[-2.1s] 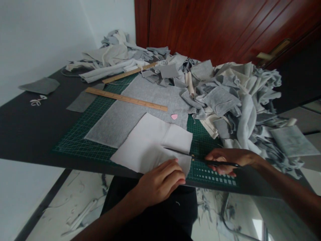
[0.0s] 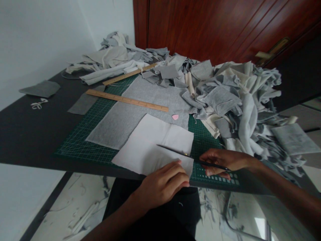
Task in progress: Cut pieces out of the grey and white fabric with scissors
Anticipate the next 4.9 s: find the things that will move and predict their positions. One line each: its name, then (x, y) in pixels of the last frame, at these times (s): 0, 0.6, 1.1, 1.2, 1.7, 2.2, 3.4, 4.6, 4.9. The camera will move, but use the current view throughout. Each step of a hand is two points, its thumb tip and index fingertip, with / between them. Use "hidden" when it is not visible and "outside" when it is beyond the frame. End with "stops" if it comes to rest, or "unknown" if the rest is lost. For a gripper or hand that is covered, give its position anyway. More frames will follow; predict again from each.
black tailor's scissors: (190, 157) (190, 157) (183, 155) (181, 154) (175, 152) (171, 151) (170, 149) (166, 148) (161, 144)
white fabric piece: (152, 147) (152, 148) (151, 152) (151, 152) stops
left hand: (186, 183)/(186, 185) (186, 184)/(187, 187) (186, 190)/(186, 194) (186, 190)/(186, 194) (183, 194)/(185, 198) (184, 197)/(185, 199) (183, 193)/(184, 195) (175, 189)/(180, 194) (170, 186)/(176, 190)
right hand: (206, 177)/(212, 171) (207, 175)/(207, 171) (203, 171)/(202, 168) (200, 171)/(200, 169) (191, 177)/(191, 170) (185, 174)/(192, 168) (184, 165)/(193, 163) (183, 166)/(188, 159) (174, 158)/(182, 156)

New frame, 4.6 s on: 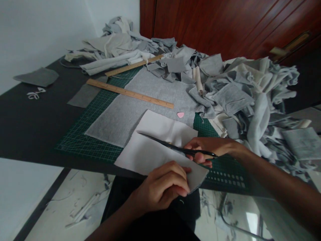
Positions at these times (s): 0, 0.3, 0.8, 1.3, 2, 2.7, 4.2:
black tailor's scissors: (173, 147) (168, 143) (166, 143) (181, 139) (220, 106) (226, 102) (224, 103)
white fabric piece: (155, 151) (157, 153) (156, 154) (159, 158) (168, 164) (163, 135) (141, 80)
white fabric piece: hidden hidden hidden (167, 128) (167, 128) (181, 121) (159, 81)
left hand: (186, 194)/(191, 198) (182, 191)/(187, 195) (180, 184)/(183, 189) (191, 189)/(194, 192) (164, 157)/(162, 149) (171, 126)/(172, 125) (143, 69)/(135, 63)
right hand: (192, 168)/(196, 160) (185, 160)/(190, 157) (177, 161)/(187, 154) (216, 155)/(201, 156) (228, 124)/(210, 128) (230, 119)/(217, 123) (227, 119)/(215, 123)

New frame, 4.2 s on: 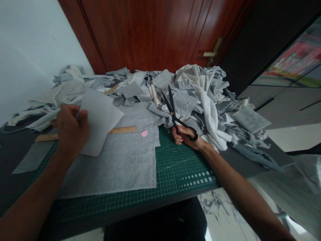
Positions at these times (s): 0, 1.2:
white fabric piece: (94, 122) (86, 128)
left hand: (90, 114)/(82, 110) (109, 133)/(109, 133)

